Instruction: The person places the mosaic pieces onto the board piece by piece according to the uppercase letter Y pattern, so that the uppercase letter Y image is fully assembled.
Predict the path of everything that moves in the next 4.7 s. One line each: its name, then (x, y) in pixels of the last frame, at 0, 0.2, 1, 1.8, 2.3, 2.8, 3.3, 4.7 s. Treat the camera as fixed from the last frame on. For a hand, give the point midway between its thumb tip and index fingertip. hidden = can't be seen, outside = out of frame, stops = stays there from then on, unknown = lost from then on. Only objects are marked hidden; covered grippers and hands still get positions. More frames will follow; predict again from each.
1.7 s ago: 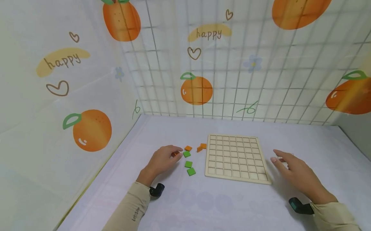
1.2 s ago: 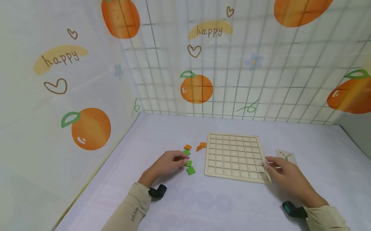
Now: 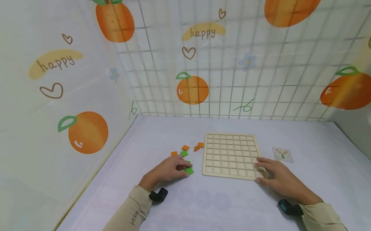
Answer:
green square mosaic tile: (189, 171) (189, 171) (187, 169) (188, 166) (191, 162) (195, 157) (203, 155) (221, 157)
left hand: (189, 171) (189, 171) (187, 170) (186, 164) (189, 160) (194, 155) (202, 155) (220, 156)

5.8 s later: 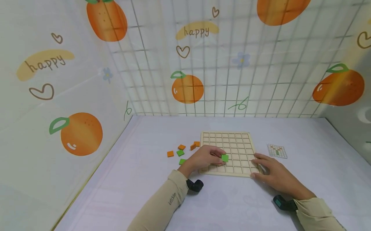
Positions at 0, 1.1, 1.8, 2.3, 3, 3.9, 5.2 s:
left hand: (223, 158) (227, 160) (228, 160) (228, 161) (228, 160) (212, 153) (181, 156)

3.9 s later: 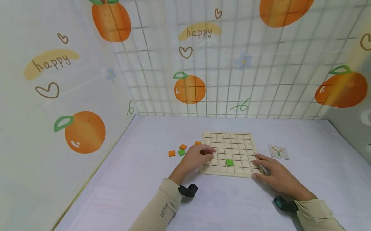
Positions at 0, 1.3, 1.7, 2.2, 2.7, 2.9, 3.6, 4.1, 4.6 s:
green square mosaic tile: (184, 162) (184, 162) (184, 162) (184, 161) (184, 161) (185, 160) (188, 155) (189, 154) (200, 156)
left hand: (213, 154) (182, 156) (184, 159) (185, 160) (186, 161) (186, 161) (189, 155) (190, 154) (201, 157)

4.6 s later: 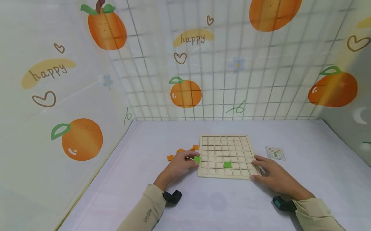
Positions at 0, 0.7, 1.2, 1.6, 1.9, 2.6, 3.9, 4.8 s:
green square mosaic tile: (197, 159) (208, 158) (213, 157) (216, 156) (219, 156) (222, 154) (227, 157) (227, 157)
left hand: (198, 160) (208, 158) (213, 157) (216, 156) (219, 156) (221, 154) (226, 156) (226, 156)

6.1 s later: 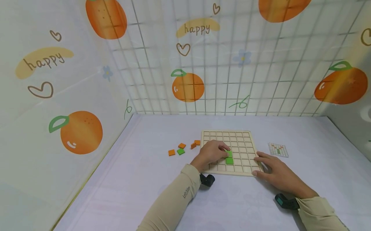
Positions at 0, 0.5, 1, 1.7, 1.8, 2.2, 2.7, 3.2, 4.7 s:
left hand: (228, 153) (228, 153) (227, 153) (223, 149) (220, 148) (197, 142) (179, 141) (177, 144) (181, 151)

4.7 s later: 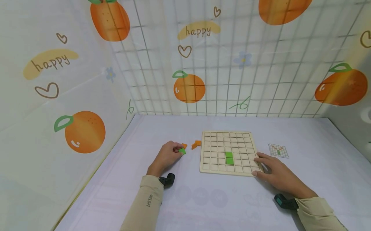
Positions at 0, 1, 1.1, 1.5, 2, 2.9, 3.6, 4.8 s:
green square mosaic tile: (183, 151) (182, 147) (182, 147) (182, 147) (182, 147) (184, 145) (191, 144) (211, 142)
left hand: (182, 151) (180, 147) (180, 147) (180, 145) (180, 145) (183, 143) (190, 144) (210, 142)

